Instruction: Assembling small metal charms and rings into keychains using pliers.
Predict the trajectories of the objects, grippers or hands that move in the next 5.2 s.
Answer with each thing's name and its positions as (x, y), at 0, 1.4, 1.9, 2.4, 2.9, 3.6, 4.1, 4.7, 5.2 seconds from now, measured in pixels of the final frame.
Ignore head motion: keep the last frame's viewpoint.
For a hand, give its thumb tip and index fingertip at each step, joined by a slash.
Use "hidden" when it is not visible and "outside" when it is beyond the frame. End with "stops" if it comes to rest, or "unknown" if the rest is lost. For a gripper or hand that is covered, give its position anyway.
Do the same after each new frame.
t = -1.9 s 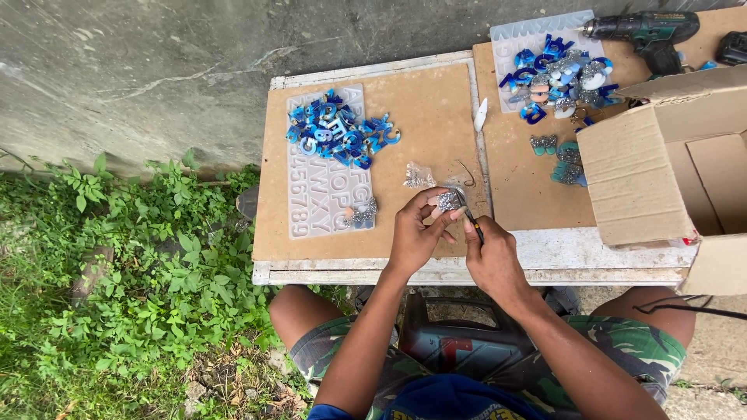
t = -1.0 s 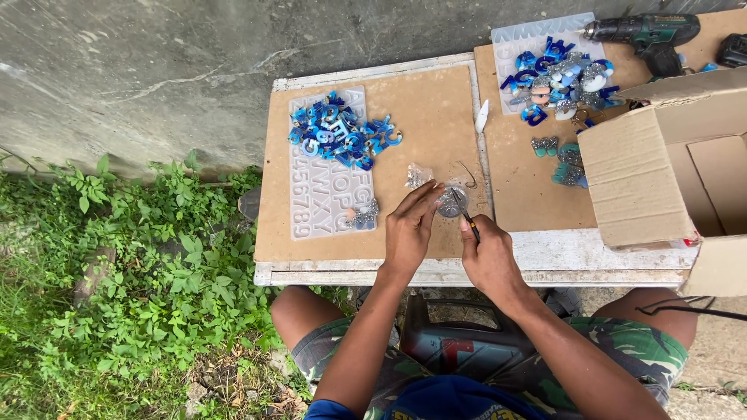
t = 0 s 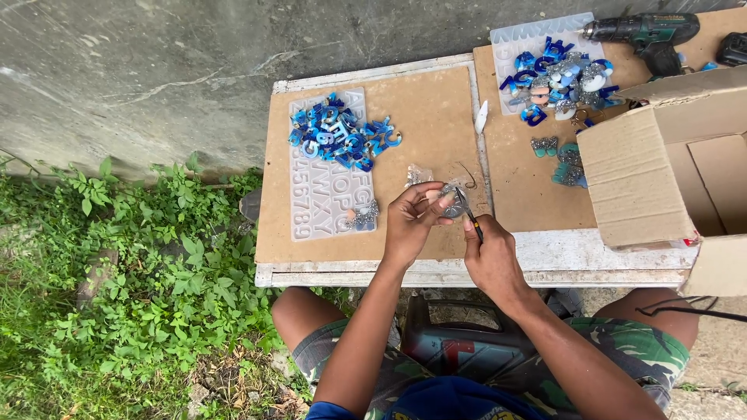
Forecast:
left hand: (448, 199)/(443, 185) (439, 199)/(441, 191) (441, 200)/(439, 188) (442, 190)/(444, 180) (457, 207)/(448, 185) (455, 219)/(451, 181) (448, 205)/(450, 195) (437, 207)/(429, 174) (445, 204)/(443, 188)

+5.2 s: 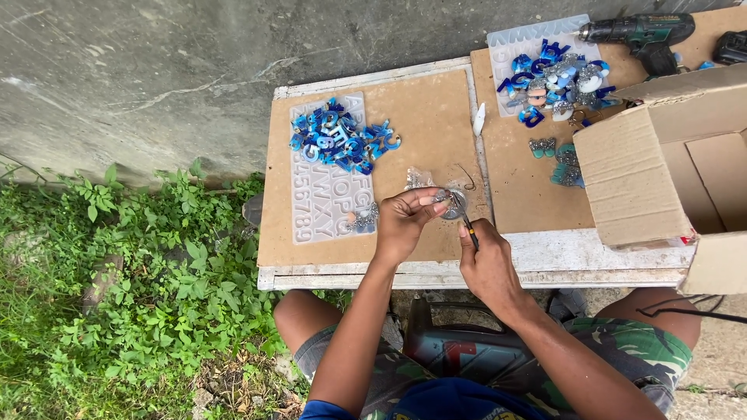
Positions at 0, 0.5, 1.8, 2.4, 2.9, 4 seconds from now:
left hand: (442, 205)/(440, 189) (453, 211)/(428, 166) (444, 194)/(437, 176) (427, 176)/(435, 180) (445, 198)/(452, 185) (457, 195)/(456, 175)

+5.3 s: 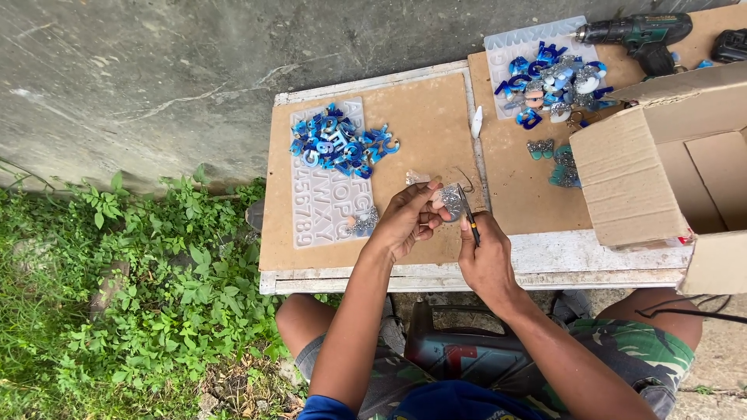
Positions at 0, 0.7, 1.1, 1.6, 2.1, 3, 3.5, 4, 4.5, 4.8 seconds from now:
left hand: (435, 179)/(442, 186) (420, 172)/(440, 183) (449, 200)/(443, 173) (436, 177)/(442, 184) (448, 192)/(429, 156) (432, 181)/(431, 163) (442, 187)/(427, 172) (409, 164)/(430, 171) (437, 182)/(435, 180) (449, 202)/(444, 168)

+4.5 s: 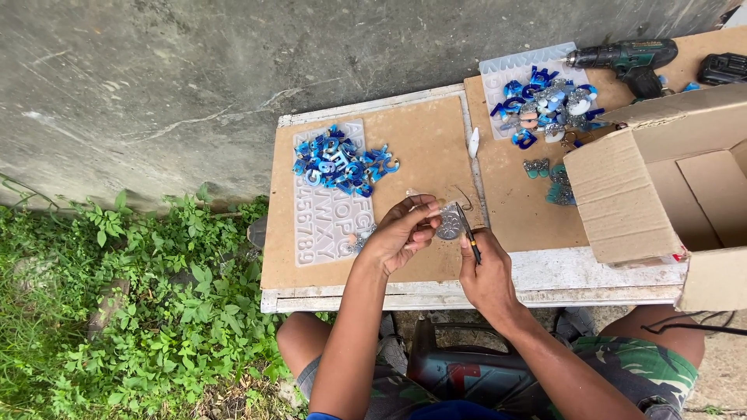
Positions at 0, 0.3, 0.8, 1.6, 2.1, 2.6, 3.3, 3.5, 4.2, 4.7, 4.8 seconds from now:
left hand: (436, 201)/(434, 199) (448, 220)/(443, 188) (419, 190)/(437, 193) (445, 212)/(450, 192) (439, 214)/(451, 206) (438, 209)/(441, 199) (430, 210)/(446, 199) (430, 212)/(446, 200) (436, 217)/(449, 206) stops
right hand: (464, 235)/(464, 249) (468, 231)/(467, 248) (469, 234)/(467, 249) (468, 233)/(467, 250) (467, 235)/(466, 251) (471, 232)/(465, 245) (472, 234)/(469, 238) (468, 238)/(468, 241) (463, 246)/(479, 253) stops

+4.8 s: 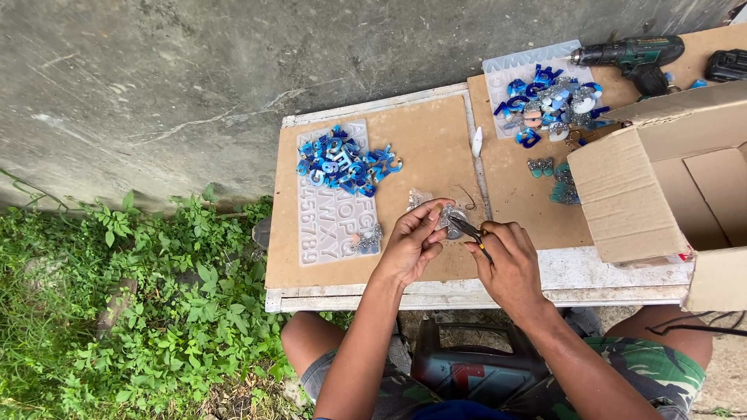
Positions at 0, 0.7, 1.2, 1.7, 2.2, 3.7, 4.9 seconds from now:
black and yellow pliers: (476, 236) (511, 221) (518, 226) (491, 225) (489, 232) (513, 217) (539, 219)
pink and silver glitter resin charm: (445, 217) (450, 212) (451, 212) (455, 218) (456, 226) (458, 219) (412, 228)
left hand: (438, 212)/(451, 202) (448, 215)/(438, 211) (452, 218)/(442, 213) (449, 223)/(456, 212) (448, 226)/(459, 215) (461, 229)/(453, 215) (410, 231)/(411, 226)
right hand: (469, 243)/(482, 250) (505, 220)/(501, 231) (514, 226)/(503, 230) (490, 229)/(478, 235) (488, 239)/(489, 245) (514, 217)/(505, 231) (469, 201)/(476, 195)

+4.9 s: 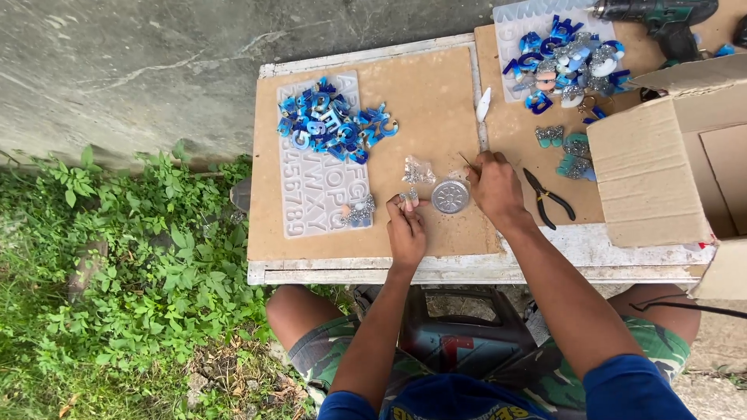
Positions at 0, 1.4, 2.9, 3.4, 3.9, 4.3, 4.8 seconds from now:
pink and silver glitter resin charm: (409, 202) (419, 200) (429, 203) (430, 202) (426, 201) (423, 198) (445, 197)
thin bent wire hook: (469, 165) (474, 207) stops
left hand: (407, 205)/(407, 200) (417, 206)/(414, 201) (427, 209)/(425, 203) (427, 209)/(424, 203) (422, 207)/(421, 202) (412, 196)/(419, 207) (432, 196)/(438, 207)
right hand: (471, 172)/(478, 166) (477, 208)/(475, 203) (480, 210)/(477, 211) (481, 209)/(478, 210) (481, 208)/(477, 208) (485, 186)/(476, 189) (479, 194)/(477, 192)

